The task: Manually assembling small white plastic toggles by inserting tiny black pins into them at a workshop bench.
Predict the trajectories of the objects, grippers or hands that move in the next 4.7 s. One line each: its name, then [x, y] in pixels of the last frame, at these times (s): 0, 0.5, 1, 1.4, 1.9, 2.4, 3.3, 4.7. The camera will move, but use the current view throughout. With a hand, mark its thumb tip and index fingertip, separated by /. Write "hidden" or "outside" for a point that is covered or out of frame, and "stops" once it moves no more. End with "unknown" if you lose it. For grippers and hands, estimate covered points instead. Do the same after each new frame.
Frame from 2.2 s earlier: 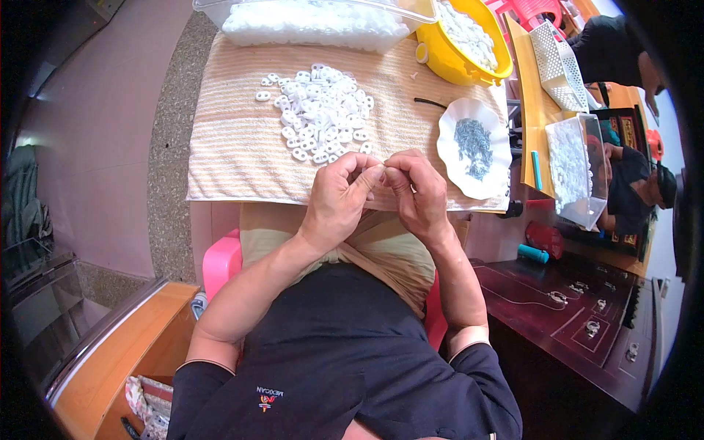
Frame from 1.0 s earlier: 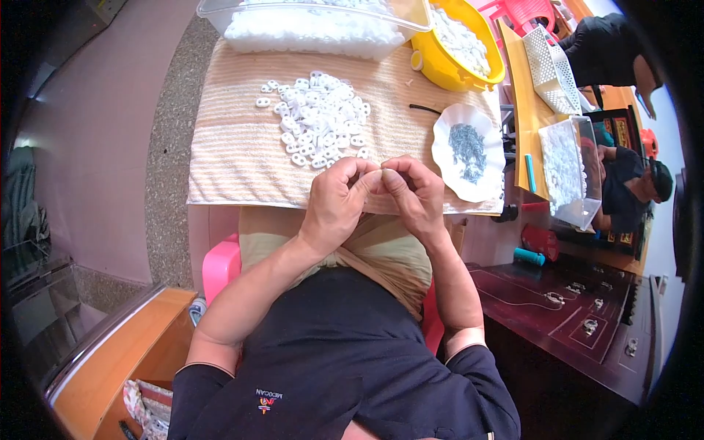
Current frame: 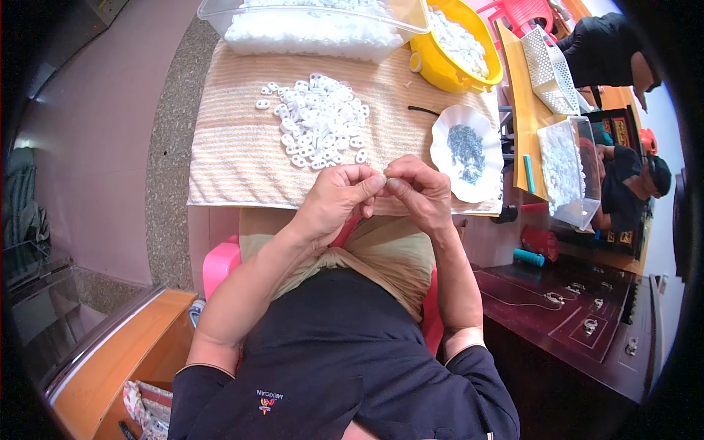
left hand: [379, 177]/[385, 186] [380, 183]/[380, 185] [381, 182]/[382, 185] [378, 177]/[381, 181] [375, 178]/[376, 178] [373, 184]/[373, 180] [371, 178]/[368, 175] [388, 148]/[384, 146]
right hand: [391, 181]/[387, 174] [391, 178]/[384, 178] [391, 178]/[385, 176] [389, 177]/[384, 173] [381, 179]/[377, 174] [386, 175]/[377, 183] [382, 176]/[374, 178] [428, 159]/[420, 157]

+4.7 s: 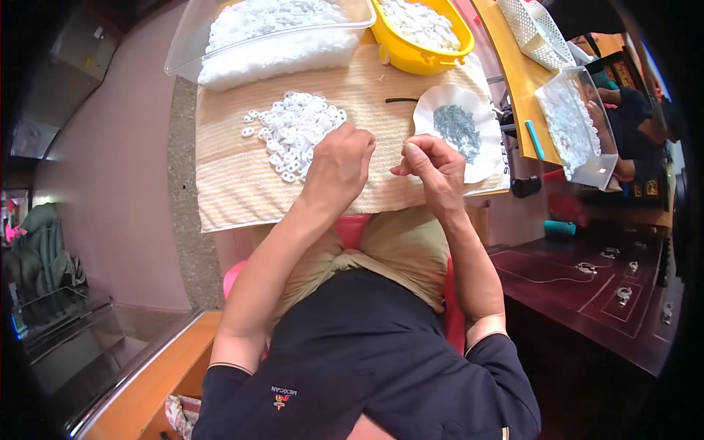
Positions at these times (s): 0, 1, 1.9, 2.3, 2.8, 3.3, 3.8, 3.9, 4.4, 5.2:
left hand: [370, 146]/[368, 145] [378, 169]/[381, 169] [368, 167]/[372, 173] [369, 169]/[369, 173] [372, 176]/[368, 174] [366, 169]/[367, 178] [369, 170]/[368, 179] [368, 170]/[369, 179] [365, 170]/[366, 184] [367, 170]/[369, 175]
right hand: [411, 148]/[404, 148] [389, 168]/[387, 167] [379, 174]/[376, 171] [381, 173]/[376, 172] [384, 177]/[378, 175] [377, 176]/[378, 170] [380, 178]/[373, 177] [379, 178]/[371, 176] [375, 178]/[368, 174] [377, 174]/[374, 171]

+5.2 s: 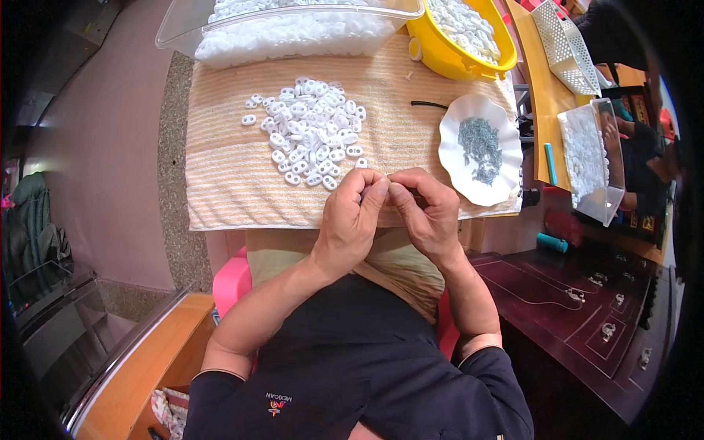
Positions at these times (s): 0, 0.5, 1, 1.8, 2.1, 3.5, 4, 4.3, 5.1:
left hand: [384, 182]/[383, 186] [386, 184]/[382, 187] [387, 185]/[386, 185] [393, 196]/[390, 189] [390, 197]/[388, 190] [396, 187]/[402, 196] [389, 179]/[392, 186] [389, 181]/[391, 193] [390, 183]/[393, 198]
right hand: [394, 188]/[390, 183] [395, 189]/[392, 189] [401, 186]/[397, 180] [405, 200]/[405, 190] [408, 203]/[407, 192] [404, 191]/[403, 189] [435, 131]/[435, 126] [428, 132]/[428, 124] [403, 139]/[403, 133]

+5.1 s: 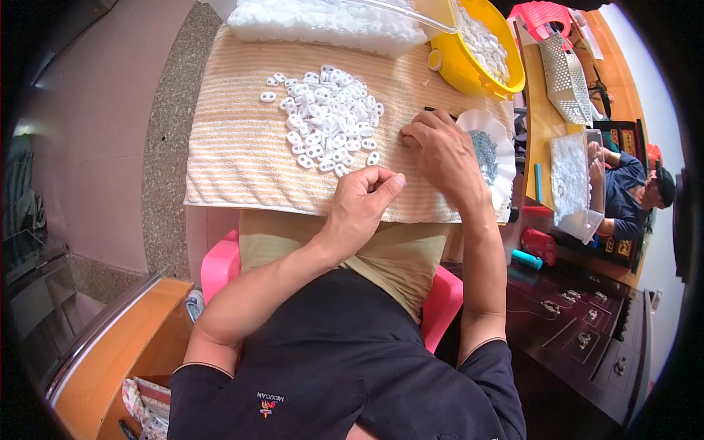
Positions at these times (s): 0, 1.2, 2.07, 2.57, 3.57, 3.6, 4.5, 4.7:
small white toggle insert: hidden hidden hidden [368, 187] hidden hidden [391, 172] [392, 173]
left hand: [400, 178]/[399, 193] [398, 176]/[398, 189] [399, 177]/[399, 191] [368, 150]/[389, 161] [383, 167]/[393, 170] [382, 166]/[391, 170] [387, 170]/[389, 164] [386, 171]/[389, 165]
right hand: [414, 140]/[413, 134] [455, 131]/[456, 123] [426, 132]/[422, 121] [413, 168]/[417, 163] [398, 176]/[406, 169] [398, 176]/[404, 169] [405, 173]/[400, 169] [405, 172]/[400, 170]

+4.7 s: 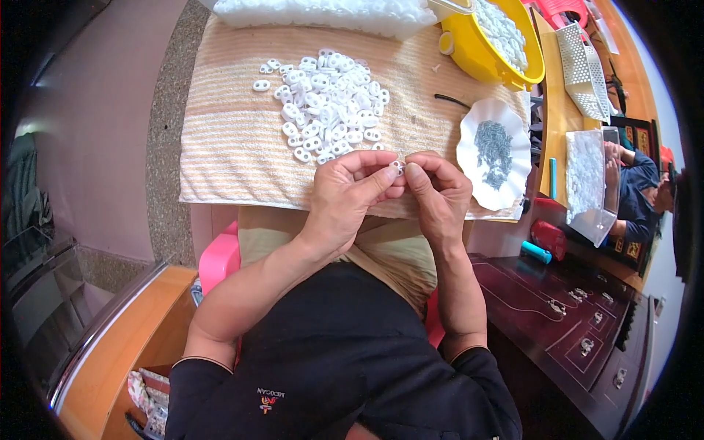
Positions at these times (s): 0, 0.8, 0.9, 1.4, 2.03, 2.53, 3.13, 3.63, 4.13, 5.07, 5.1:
small white toggle insert: [397, 167] [396, 169] [396, 170] [403, 172] [402, 173] [401, 170] [400, 169] [406, 173] [405, 171] [374, 166] [373, 165]
left hand: [390, 166]/[394, 158] [392, 170]/[395, 165] [393, 171]/[395, 166] [396, 173]/[401, 165] [399, 176]/[400, 169] [396, 172]/[399, 163] [394, 168]/[399, 162] [398, 170]/[402, 163] [400, 171]/[402, 162] [367, 169]/[371, 159] [365, 167]/[368, 157]
right hand: [411, 167]/[406, 164] [408, 172]/[403, 170] [408, 172]/[402, 169] [416, 170]/[408, 168] [412, 174]/[406, 171] [412, 171]/[406, 165] [409, 173]/[404, 163] [416, 176]/[411, 158] [418, 172]/[413, 162] [393, 165]/[391, 152] [392, 166]/[390, 152]

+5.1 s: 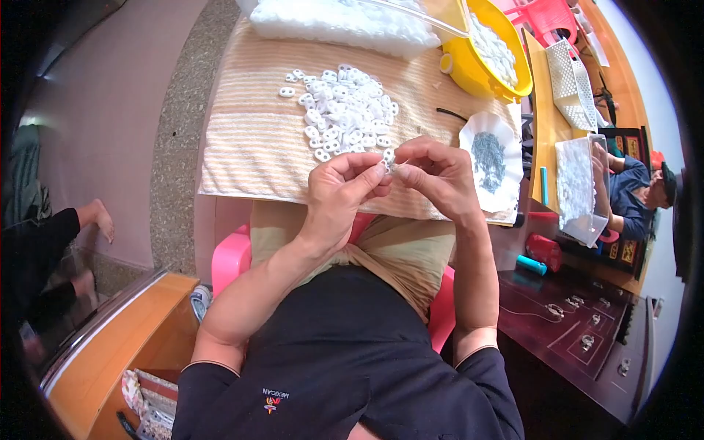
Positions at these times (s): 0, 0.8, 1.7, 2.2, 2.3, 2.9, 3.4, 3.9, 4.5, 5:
small white toggle insert: [386, 167] [374, 160] [380, 167] [384, 170] [384, 171] [387, 173] [388, 176] stops
left hand: [379, 168]/[381, 160] [365, 162]/[367, 152] [372, 167]/[374, 157] [376, 170]/[377, 161] [377, 171]/[378, 162] [381, 170]/[384, 165] [382, 172]/[385, 168] [384, 173]/[387, 169] [387, 174]/[389, 168] [386, 176]/[384, 177]
right hand: [403, 168]/[401, 156] [385, 150]/[389, 142] [393, 177]/[387, 155] [401, 175]/[396, 153] [401, 175]/[396, 154] [403, 176]/[397, 154] [398, 180]/[392, 162] [397, 182]/[390, 164] [404, 184]/[396, 162] [396, 190]/[390, 166]

